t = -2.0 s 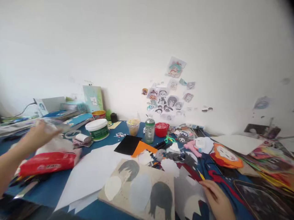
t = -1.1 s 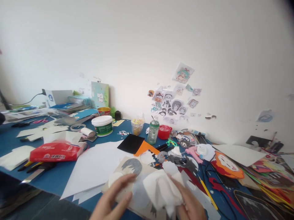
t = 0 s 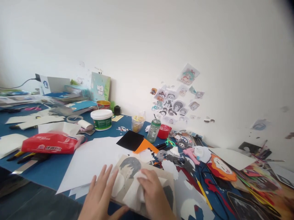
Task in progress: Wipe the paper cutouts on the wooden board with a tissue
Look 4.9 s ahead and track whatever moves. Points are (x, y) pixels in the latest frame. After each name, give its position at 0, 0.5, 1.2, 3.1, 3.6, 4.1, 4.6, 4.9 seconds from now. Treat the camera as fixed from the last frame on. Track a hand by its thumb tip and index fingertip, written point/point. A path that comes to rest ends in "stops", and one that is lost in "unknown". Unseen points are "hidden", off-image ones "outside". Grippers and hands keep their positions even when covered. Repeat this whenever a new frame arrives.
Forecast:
white tissue: (136, 192) (144, 179) (139, 189) (135, 186) (135, 187) (133, 187) (147, 172) (155, 164)
wooden board with paper cutouts: (142, 185) (142, 185) (139, 185) (138, 190) stops
left hand: (119, 199)/(120, 172) (127, 189)/(131, 171) (112, 188)/(111, 171) (110, 181)/(116, 181) (109, 181)/(116, 181) (110, 180)/(116, 182) stops
right hand: (145, 181)/(135, 177) (151, 179)/(147, 169) (152, 188)/(144, 191) (138, 189)/(133, 197) (140, 187)/(133, 192) (139, 191)/(133, 195) (153, 172)/(145, 176) (161, 168)/(152, 172)

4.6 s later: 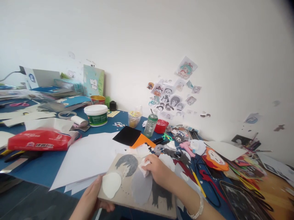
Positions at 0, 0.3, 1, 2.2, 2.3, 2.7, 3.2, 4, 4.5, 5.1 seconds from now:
white tissue: (144, 166) (152, 159) (161, 173) (158, 180) (158, 179) (152, 179) (112, 183) (114, 173) (101, 187) (105, 172)
left hand: (107, 174)/(113, 175) (108, 175)/(112, 175) (106, 175)/(112, 175) (106, 175)/(112, 175) (106, 175)/(112, 175) (106, 175)/(114, 175) (103, 175)/(115, 174) (103, 175)/(117, 175) (101, 175)/(116, 176) (92, 178)/(113, 175)
right hand: (149, 166)/(142, 170) (158, 162)/(149, 166) (165, 176)/(156, 175) (166, 188)/(157, 186) (164, 182)/(158, 185) (155, 180)/(150, 179) (120, 189)/(115, 193) (118, 181)/(113, 186) (109, 195)/(108, 199) (110, 173)/(105, 176)

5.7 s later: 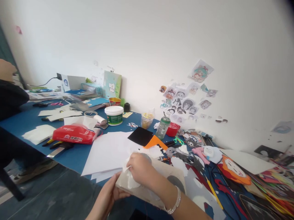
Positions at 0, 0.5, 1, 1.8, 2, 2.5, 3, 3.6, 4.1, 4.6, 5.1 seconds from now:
white tissue: (127, 166) (116, 197) (127, 169) (130, 176) (129, 183) (147, 155) (143, 158) (148, 159) (142, 167) (143, 160) (134, 155)
left hand: (121, 172)/(128, 171) (123, 177)/(127, 172) (122, 175)/(128, 171) (122, 175)/(126, 171) (123, 175)/(126, 170) (123, 164)/(134, 163) (125, 168)/(132, 164) (127, 169)/(130, 163) stops
right hand: (132, 166)/(127, 169) (116, 209)/(115, 215) (133, 171)/(126, 174) (137, 179)/(128, 184) (136, 189)/(127, 194) (149, 164)/(142, 164) (149, 161)/(143, 164) (154, 165)/(148, 170) (149, 171)/(143, 177) (147, 161)/(142, 165) (139, 159)/(134, 162)

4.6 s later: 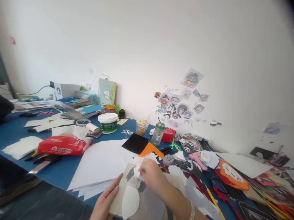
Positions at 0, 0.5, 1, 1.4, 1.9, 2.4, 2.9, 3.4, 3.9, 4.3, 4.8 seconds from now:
white tissue: (137, 169) (128, 165) (135, 164) (134, 168) (140, 175) (138, 178) (136, 178) (137, 178) (135, 182) (138, 174) (145, 165)
right hand: (141, 171)/(136, 175) (133, 169)/(127, 173) (139, 165)/(134, 167) (138, 173)/(133, 176) (148, 183)/(143, 190) (146, 183)/(142, 191) (144, 181)/(139, 189) (145, 184)/(140, 191) (140, 185)/(137, 190) (142, 179)/(142, 188) (147, 167)/(143, 169)

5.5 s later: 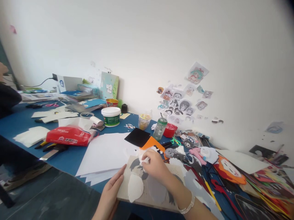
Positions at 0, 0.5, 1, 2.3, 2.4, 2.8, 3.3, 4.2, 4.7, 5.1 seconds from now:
white tissue: (143, 159) (140, 159) (135, 161) (135, 162) (131, 184) (138, 190) (133, 184) (143, 165) (150, 156) (155, 153)
right hand: (147, 163)/(143, 162) (142, 169)/(139, 172) (139, 168)/(136, 172) (141, 166)/(135, 171) (140, 186)/(137, 193) (143, 197)/(139, 203) (138, 187)/(134, 193) (147, 167)/(143, 170) (153, 160)/(149, 163) (158, 158)/(154, 162)

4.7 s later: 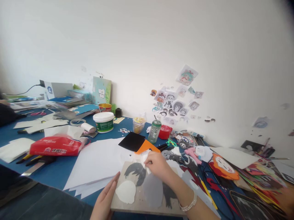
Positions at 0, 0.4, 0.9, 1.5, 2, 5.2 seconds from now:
white tissue: (146, 161) (150, 158) (150, 169) (143, 152) (163, 169) hidden
wooden board with paper cutouts: (148, 188) (148, 188) (147, 188) (146, 188) (147, 189) (121, 134)
left hand: (117, 179)/(120, 173) (116, 178)/(120, 173) (117, 177)/(121, 174) (118, 178)/(121, 174) (117, 177)/(120, 174) (170, 140)/(170, 144)
right hand: (149, 165)/(144, 168) (153, 163)/(149, 167) (153, 168)/(147, 170) (147, 155)/(142, 158) (166, 171)/(160, 174) unknown

